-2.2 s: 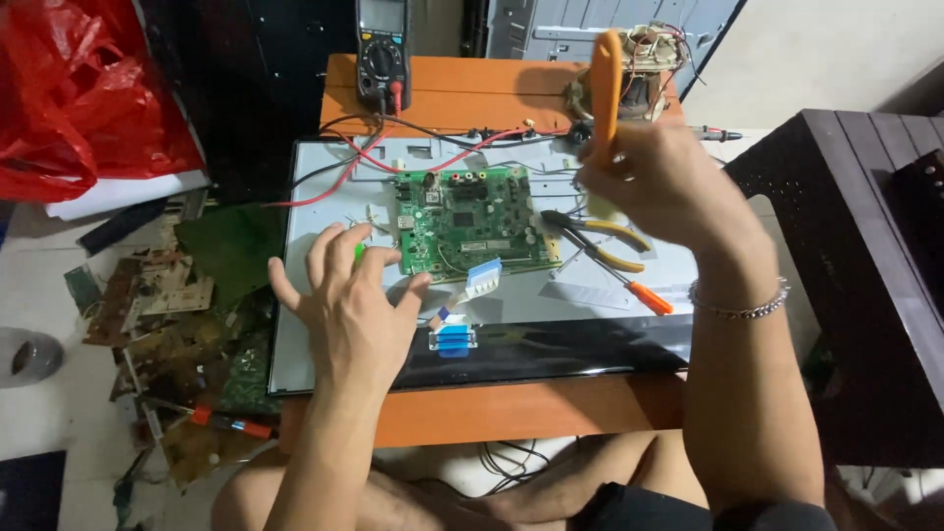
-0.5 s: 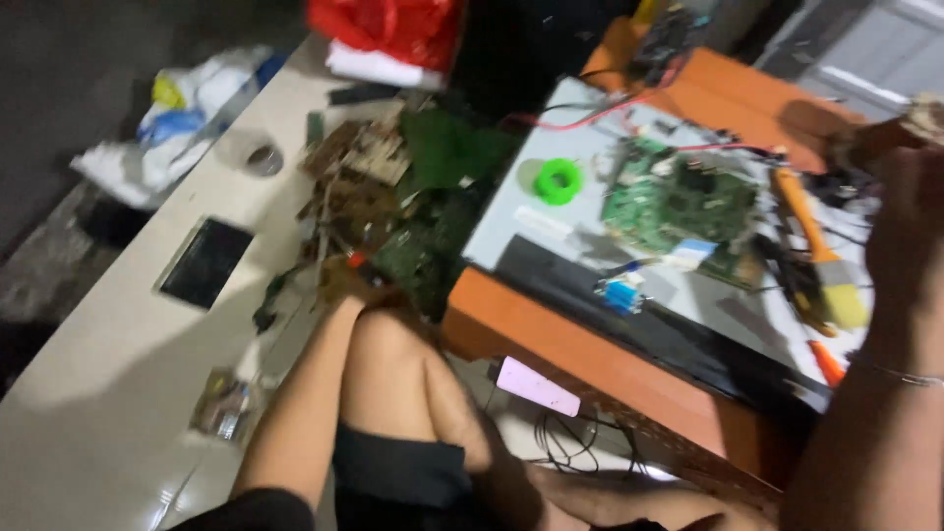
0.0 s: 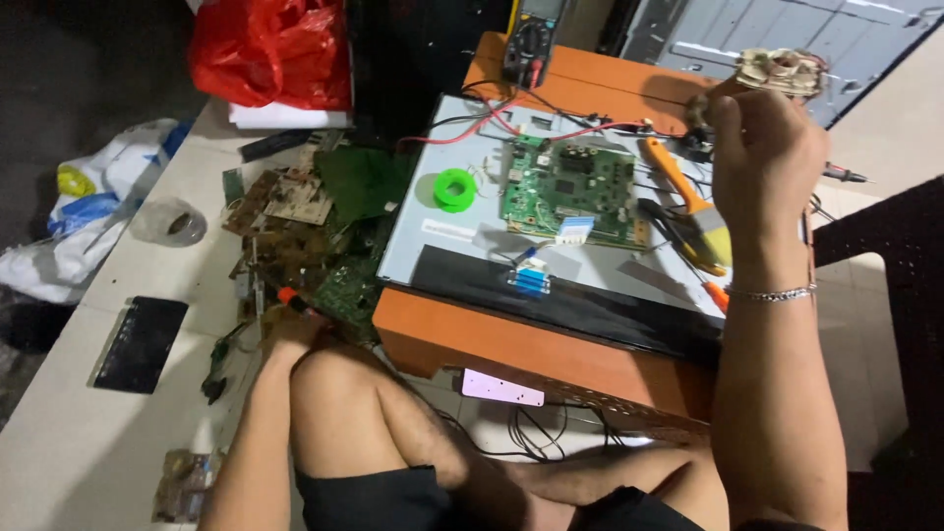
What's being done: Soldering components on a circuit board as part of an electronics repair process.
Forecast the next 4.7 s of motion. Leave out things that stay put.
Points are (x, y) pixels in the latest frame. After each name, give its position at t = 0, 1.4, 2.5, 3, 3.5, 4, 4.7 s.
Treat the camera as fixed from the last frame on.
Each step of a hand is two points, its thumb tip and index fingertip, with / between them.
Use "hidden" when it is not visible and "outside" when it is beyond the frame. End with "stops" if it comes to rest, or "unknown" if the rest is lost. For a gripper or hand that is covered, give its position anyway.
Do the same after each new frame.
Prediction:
orange soldering iron: (289, 298) (787, 166) (623, 192) (647, 195) (668, 185) (657, 206) (649, 205)
green solder spool: (454, 189) (454, 189) (565, 250) (503, 210) (479, 183) (492, 193) (498, 193)
left hand: (324, 322)/(318, 329) (463, 214)/(455, 144) (597, 282)/(566, 199) (537, 229)/(498, 176) (490, 194)/(474, 149) (499, 205)/(495, 153) (504, 202)/(501, 155)
right hand: (725, 92)/(715, 100) (805, 235)/(832, 174) (597, 242)/(597, 221) (634, 249)/(626, 224) (701, 171)/(694, 184) (690, 188)/(680, 192) (681, 185)/(666, 191)

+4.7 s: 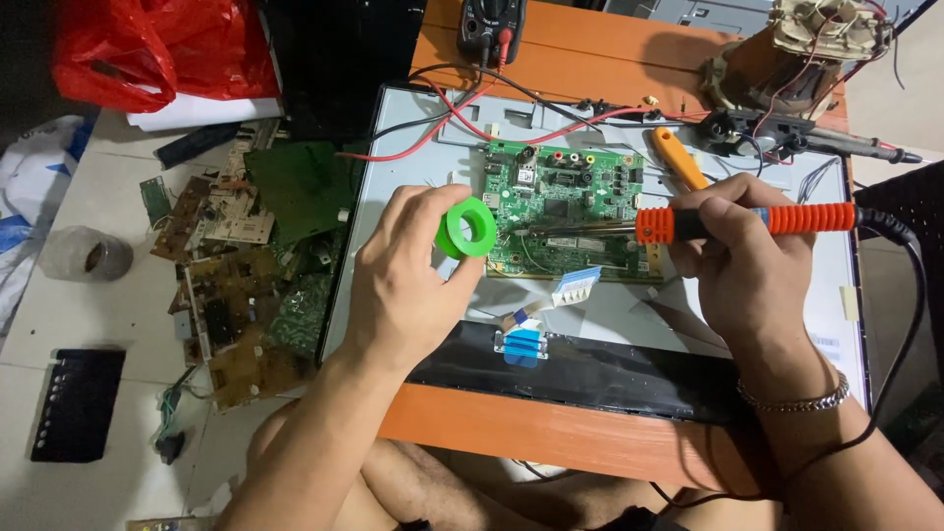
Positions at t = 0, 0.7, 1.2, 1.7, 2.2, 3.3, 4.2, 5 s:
orange soldering iron: (661, 226) (655, 230) (651, 232) (646, 238) (644, 241) stops
right hand: (709, 210)/(688, 217) (702, 213)/(684, 224) (695, 225)/(675, 222) (690, 240)/(672, 228) (688, 244)/(670, 229) (683, 241)/(665, 232) (682, 251)/(666, 234) (678, 255)/(663, 233)

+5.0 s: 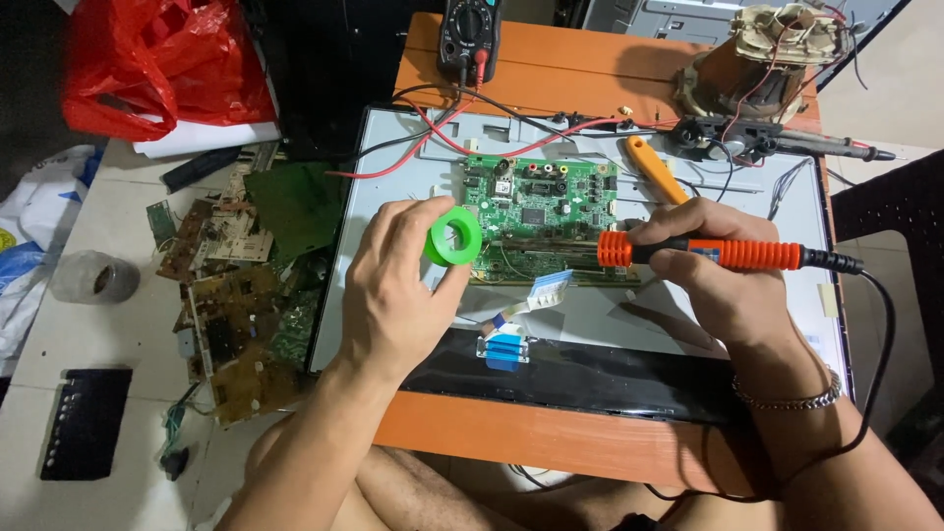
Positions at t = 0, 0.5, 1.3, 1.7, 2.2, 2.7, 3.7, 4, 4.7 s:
right hand: (656, 256)/(642, 237) (668, 249)/(650, 232) (681, 248)/(661, 230) (677, 253)/(654, 233) stops

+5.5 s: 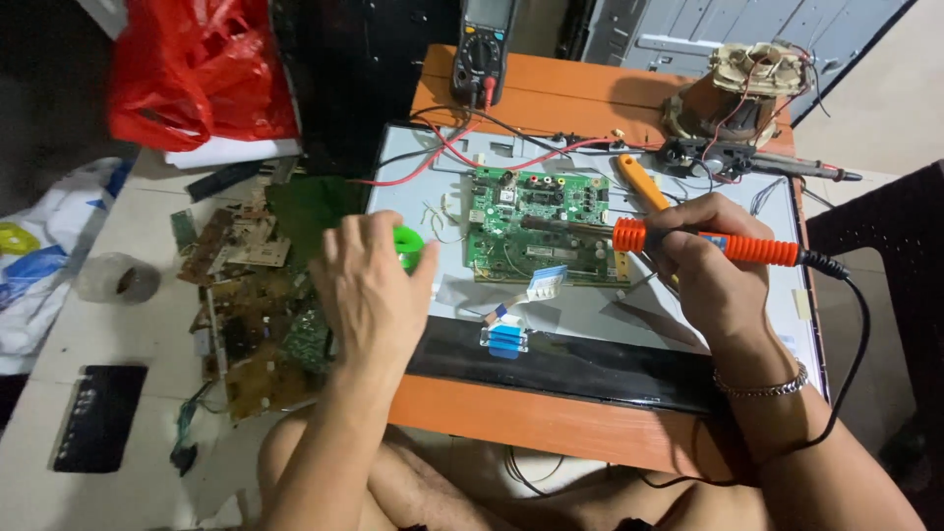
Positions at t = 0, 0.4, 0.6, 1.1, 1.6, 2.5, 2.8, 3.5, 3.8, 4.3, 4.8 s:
orange soldering iron: (634, 236) (633, 233) (632, 235) (628, 235) (625, 238) (629, 230) (628, 231) (607, 202) (562, 207) (560, 208) (618, 203)
green solder spool: (406, 246) (414, 271) (418, 257) (418, 257) (418, 257) (418, 257) (418, 257) hidden hidden hidden hidden
left hand: (434, 247)/(398, 226) (433, 279)/(404, 248) (456, 269)/(421, 242) (488, 254)/(477, 262) (477, 253)/(468, 264) (477, 257)/(475, 246) (475, 258)/(475, 250) (476, 251)/(467, 258) (472, 254)/(466, 258) stops
right hand: (672, 240)/(657, 233) (669, 236)/(652, 226) (670, 238)/(653, 228) (666, 240)/(650, 229) (663, 242)/(647, 230) (670, 233)/(652, 222) (667, 234)/(650, 222) (622, 245)/(606, 210) (565, 262)/(551, 226) (567, 269)/(546, 227) (633, 251)/(618, 200)

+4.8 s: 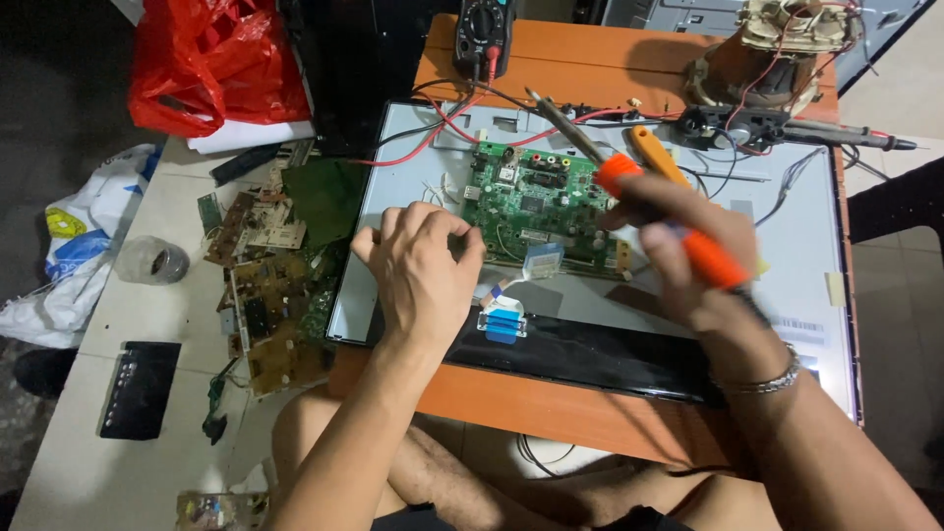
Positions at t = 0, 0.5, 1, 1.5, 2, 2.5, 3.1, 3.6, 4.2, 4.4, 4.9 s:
orange soldering iron: (622, 178) (624, 208) (609, 220) (602, 221) (608, 219) (600, 224) stops
right hand: (637, 231)/(624, 175) (672, 204)/(648, 197) (656, 211)/(635, 203) (644, 214)/(624, 207) (654, 214)/(633, 204) (641, 214)/(621, 209) stops

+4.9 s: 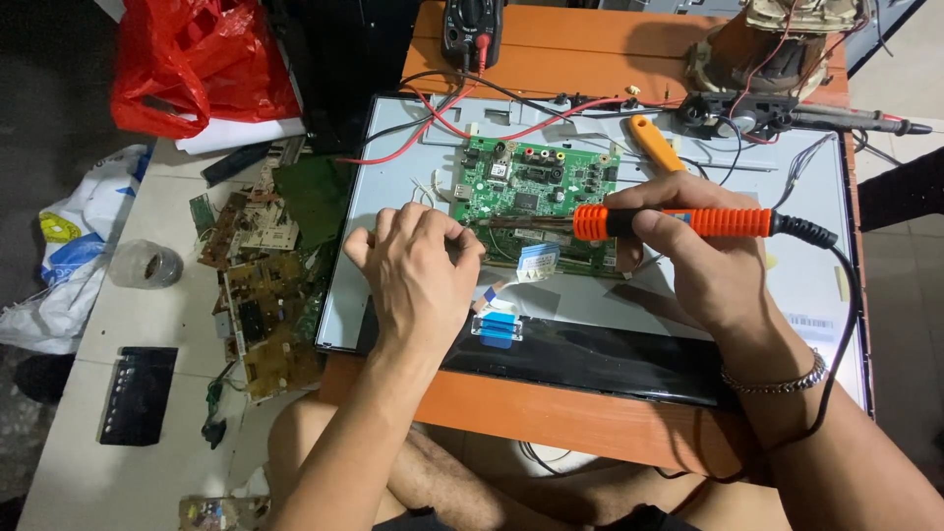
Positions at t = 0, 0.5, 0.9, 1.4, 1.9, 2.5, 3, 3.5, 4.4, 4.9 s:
orange soldering iron: (596, 223) (594, 223) (594, 223) (594, 222) (592, 223) (598, 222) (608, 213) (605, 213) (618, 204) (623, 205)
right hand: (637, 215)/(616, 210) (637, 214)/(613, 210) (637, 216)/(613, 210) (635, 214)/(614, 212) (636, 216)/(614, 211) (640, 214)/(619, 207) (655, 210)/(632, 197) (654, 209)/(631, 197) (668, 203)/(643, 187) (674, 203)/(649, 190)

